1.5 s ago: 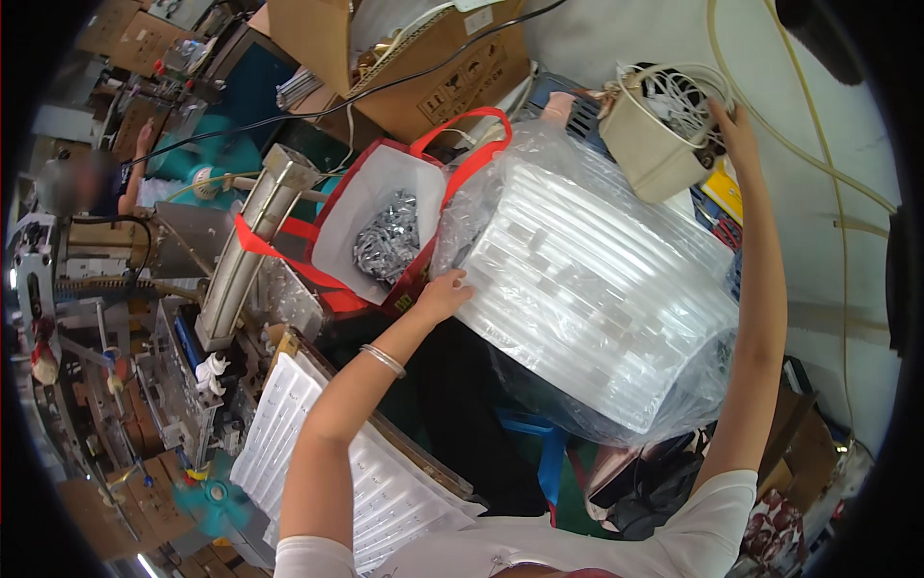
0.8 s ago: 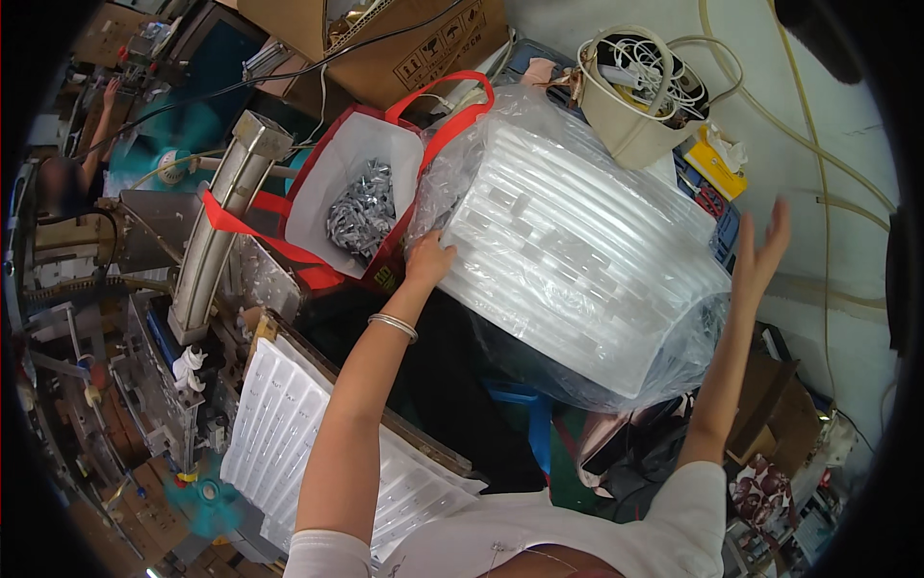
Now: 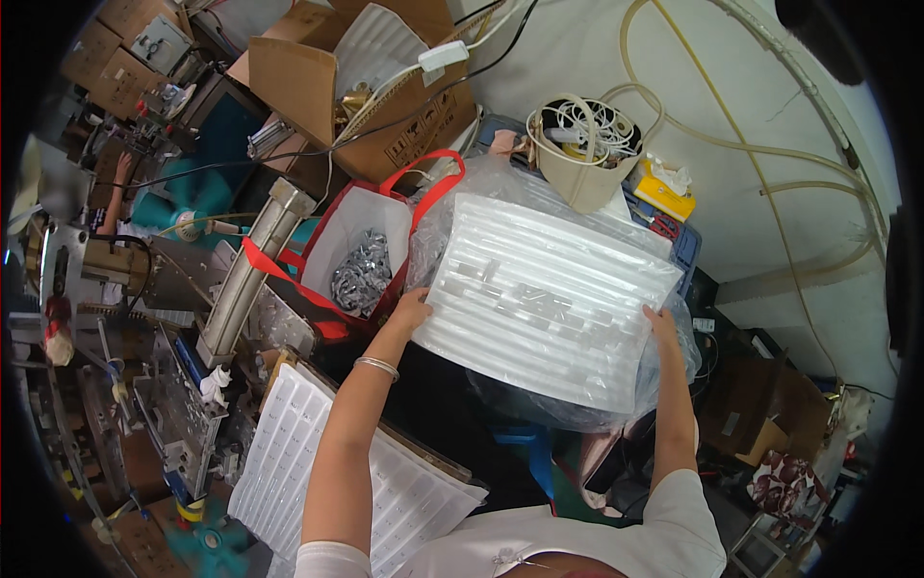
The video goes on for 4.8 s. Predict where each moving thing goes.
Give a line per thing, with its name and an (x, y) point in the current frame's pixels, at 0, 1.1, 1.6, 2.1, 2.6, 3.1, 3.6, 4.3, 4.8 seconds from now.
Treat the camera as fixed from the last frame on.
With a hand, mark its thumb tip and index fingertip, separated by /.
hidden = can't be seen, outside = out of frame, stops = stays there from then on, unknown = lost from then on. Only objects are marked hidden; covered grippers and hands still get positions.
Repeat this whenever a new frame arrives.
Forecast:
partly filled white ribbed tray: (543, 303) (683, 155) (628, 138) (645, 135) (631, 114) (628, 114) (623, 126) (678, 206) (678, 206)
large clear plastic bag: (549, 311) (549, 311) (549, 311) (549, 311) (549, 311) (549, 311) (549, 311) (549, 311) (552, 289)
left hand: (432, 312)/(434, 292) (507, 67)/(516, 76) (524, 129)/(528, 138) (576, 123)/(583, 131) (547, 121)/(553, 119) (565, 146)/(582, 113) (526, 196)/(540, 170) (455, 262)/(445, 236) (455, 263)/(457, 241)
right hand: (644, 307)/(647, 305) (776, 207)/(771, 209) (721, 194)/(715, 199) (730, 187)/(722, 189) (704, 175)/(703, 176) (713, 173)/(708, 164) (705, 176)/(692, 176) (608, 346)/(611, 331) (649, 308)/(652, 303)

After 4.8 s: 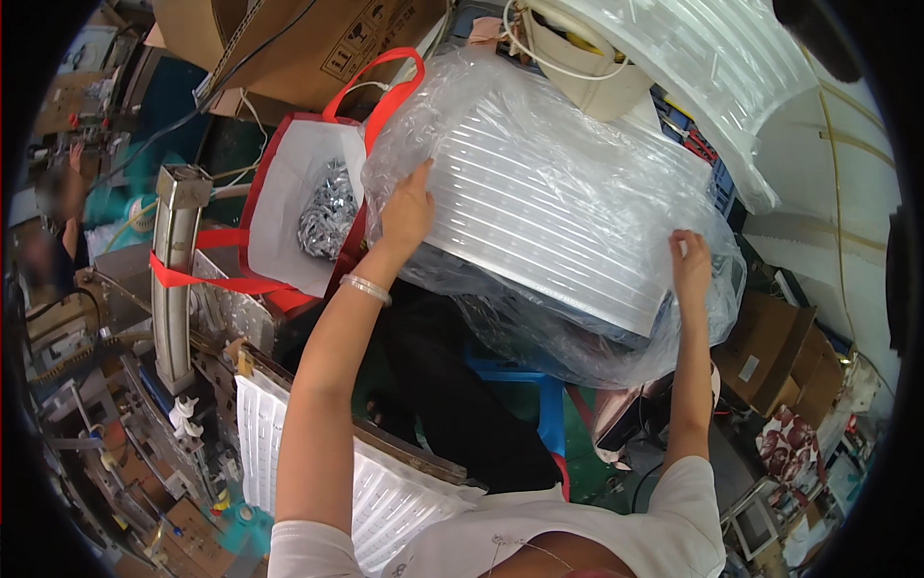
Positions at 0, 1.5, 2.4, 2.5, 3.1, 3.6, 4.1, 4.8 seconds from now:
white ribbed plastic tray stack: (556, 205) (541, 221) (546, 227) stops
large clear plastic bag: (556, 220) (551, 229) (563, 236) (561, 236) (561, 243) (562, 237) (586, 245) (586, 245)
left hand: (428, 194)/(427, 166) (417, 208)/(413, 194) (453, 269)/(439, 250) (454, 268)/(441, 249) (463, 276)/(453, 267) (478, 295)/(477, 296) (477, 237)/(470, 227) (429, 199)/(406, 195)
right hand: (674, 243)/(678, 236) (678, 210)/(685, 206) (574, 290)/(583, 277) (555, 303)/(562, 288) (492, 308)/(497, 295) (482, 282)/(475, 286) (591, 233)/(600, 197) (647, 249)/(648, 234)

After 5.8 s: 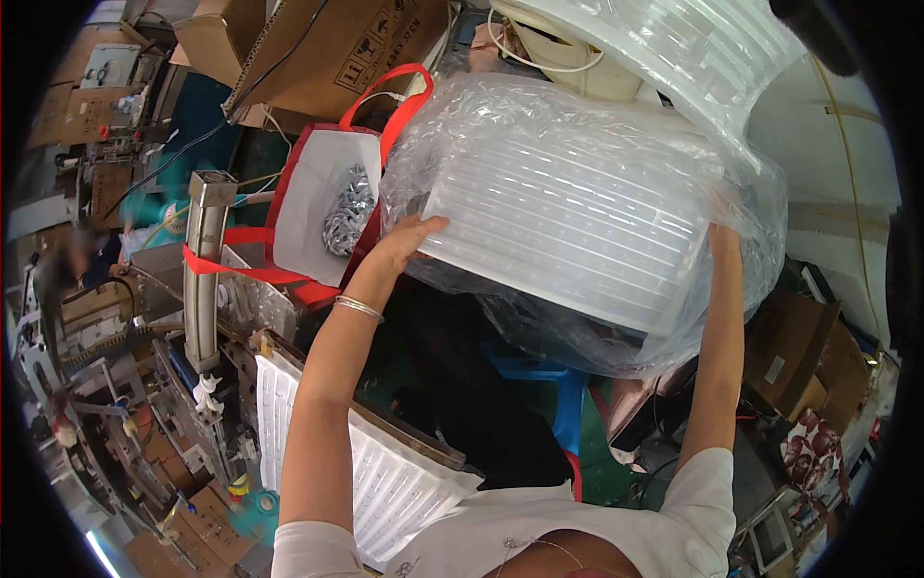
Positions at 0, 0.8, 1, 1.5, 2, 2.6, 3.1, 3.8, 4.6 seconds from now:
white ribbed plastic tray stack: (566, 228) (562, 251) (555, 252) (530, 306) (516, 300) (477, 297) (384, 404) (344, 457) (350, 454)
left hand: (449, 219)/(445, 221) (442, 302)/(445, 288) (430, 325)/(433, 310) (392, 409)/(397, 388) (357, 453)/(367, 424) (328, 535)/(336, 498) (349, 569)/(346, 544) (354, 552)/(356, 536) (365, 552)/(365, 541)
right hand: (716, 190)/(718, 180) (708, 220)/(708, 205) (706, 231)/(707, 216) (700, 262)/(691, 243) (751, 273)/(742, 249) (794, 152)/(767, 103) (277, 269)/(263, 233) (223, 378)/(217, 362) (247, 371)/(241, 351)

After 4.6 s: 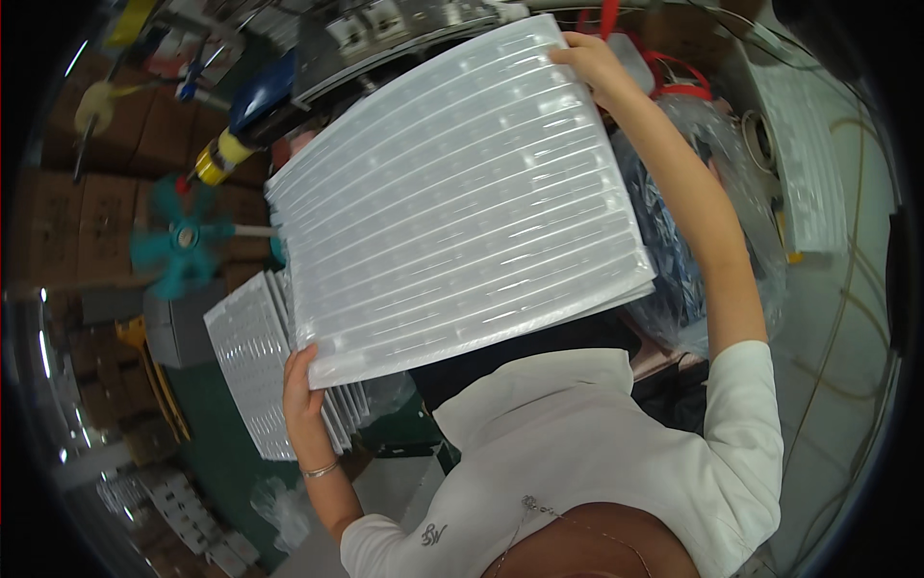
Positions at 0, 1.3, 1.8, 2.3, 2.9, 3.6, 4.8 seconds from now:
white ribbed plastic tray stack: (455, 210) (479, 205) (488, 200) (475, 210) (457, 212) stops
small translucent plastic piece: hidden hidden hidden (697, 305) (677, 262) hidden (692, 165)
left hand: (310, 348)/(314, 337) (292, 323)/(298, 320) (285, 316)/(290, 322) (265, 312)/(268, 321) (254, 388)/(263, 391) (254, 398)/(254, 401) (428, 405)/(414, 405)
right hand: (546, 53)/(540, 43) (680, 201)/(681, 191) (643, 278)/(643, 272) (692, 303)/(704, 302) (681, 251)/(669, 245) (590, 237)/(590, 229) (694, 168)/(700, 162)

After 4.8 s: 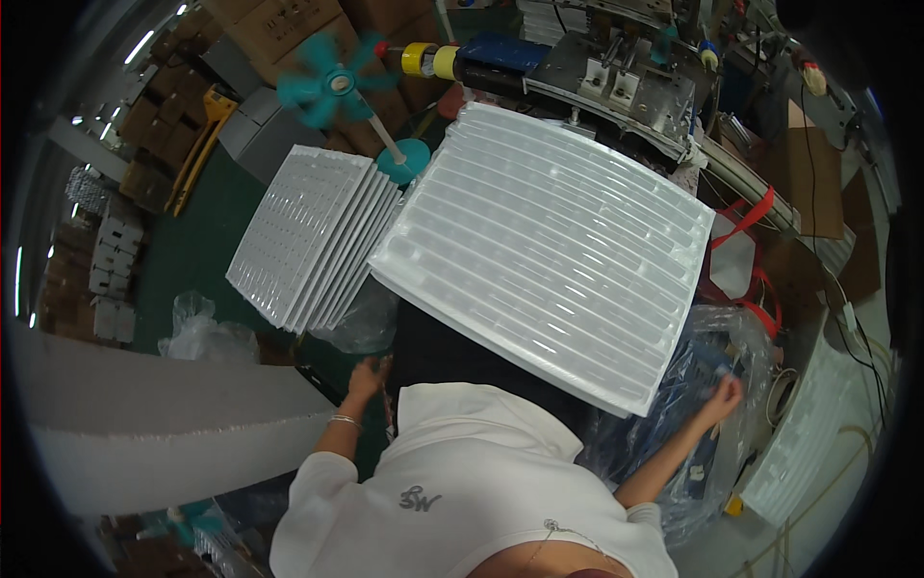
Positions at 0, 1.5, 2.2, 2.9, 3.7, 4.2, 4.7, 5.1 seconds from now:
white ribbed plastic tray stack: (546, 253) (546, 253) (551, 247) (548, 249) (538, 234) (552, 247) (574, 257) (570, 253)
small translucent plastic piece: (723, 374) (702, 303) (678, 375) (655, 364) (707, 353) (737, 344) (709, 418) (715, 350)
left hand: (384, 364)/(374, 355) (412, 357)/(414, 366) (393, 256)/(387, 236) (377, 245)/(379, 233) (395, 263)/(397, 252) (422, 154)/(417, 130) (495, 139)/(476, 109) (484, 123)/(477, 106)
right hand: (723, 377)/(730, 377) (696, 299)/(708, 287) (684, 381)/(691, 368) (670, 361)/(668, 347) (443, 234)/(433, 199) (738, 339)/(749, 338) (724, 416)/(723, 414) (725, 351)/(728, 349)

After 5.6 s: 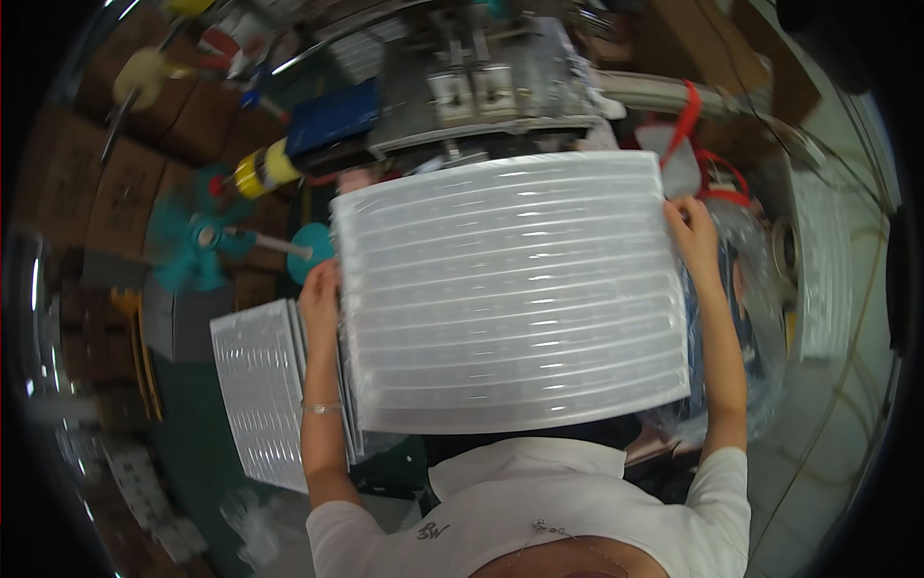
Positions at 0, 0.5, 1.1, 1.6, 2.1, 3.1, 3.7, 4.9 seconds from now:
white ribbed plastic tray stack: (508, 292) (511, 293) (506, 291) (509, 292) (492, 311) stops
small translucent plastic piece: hidden hidden hidden hidden hidden (443, 36) (337, 52) (337, 52)
small translucent plastic piece: hidden hidden hidden hidden hidden hidden (415, 302) (550, 151)
left hand: (325, 270)/(330, 261) (338, 231)/(332, 219) (330, 254)/(338, 242) (339, 246)/(331, 235) (358, 229)/(351, 213) (372, 248)/(365, 234) (402, 301)/(400, 269) (405, 167)/(394, 142)
right hand: (665, 207)/(670, 209) (672, 204)/(674, 195) (659, 226)/(649, 215) (667, 236)/(662, 220) (542, 228)/(535, 193) (469, 59)/(475, 40) (453, 325)/(426, 312) (575, 183)/(564, 156)

